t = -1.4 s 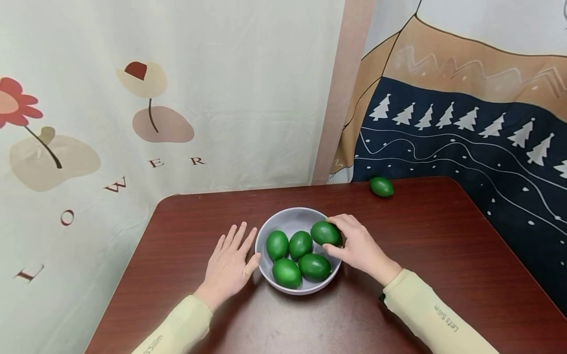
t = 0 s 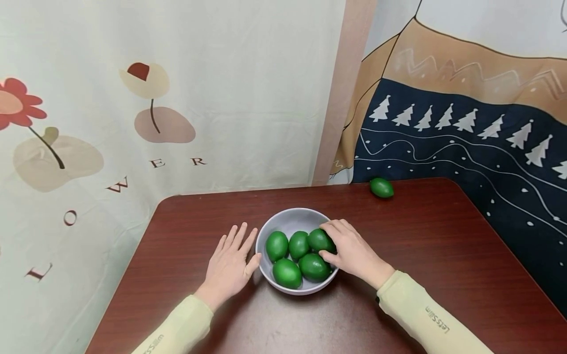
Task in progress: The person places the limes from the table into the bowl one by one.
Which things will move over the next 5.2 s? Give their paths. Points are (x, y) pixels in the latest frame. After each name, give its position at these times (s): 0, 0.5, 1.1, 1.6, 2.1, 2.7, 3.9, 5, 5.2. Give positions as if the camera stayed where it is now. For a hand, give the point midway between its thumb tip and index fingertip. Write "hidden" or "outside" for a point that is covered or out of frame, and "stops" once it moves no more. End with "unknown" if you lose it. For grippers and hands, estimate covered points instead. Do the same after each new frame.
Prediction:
right hand: (312, 242) (313, 238) (326, 220) (339, 209) (349, 204) (361, 198) (375, 187) stops

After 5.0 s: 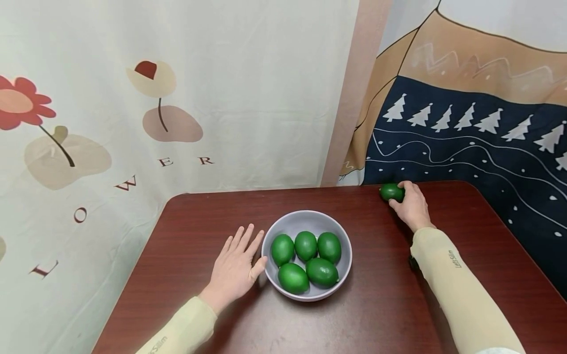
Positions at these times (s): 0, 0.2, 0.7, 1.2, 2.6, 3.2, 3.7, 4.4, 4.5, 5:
green lime: (392, 193) (392, 193) (389, 196) (386, 195) (359, 199) (346, 205) (335, 212) (324, 222) (323, 223) (320, 226)
right hand: (388, 193) (388, 194) (383, 195) (380, 194) (352, 199) (338, 205) (327, 213) (314, 223) (313, 224) (308, 226)

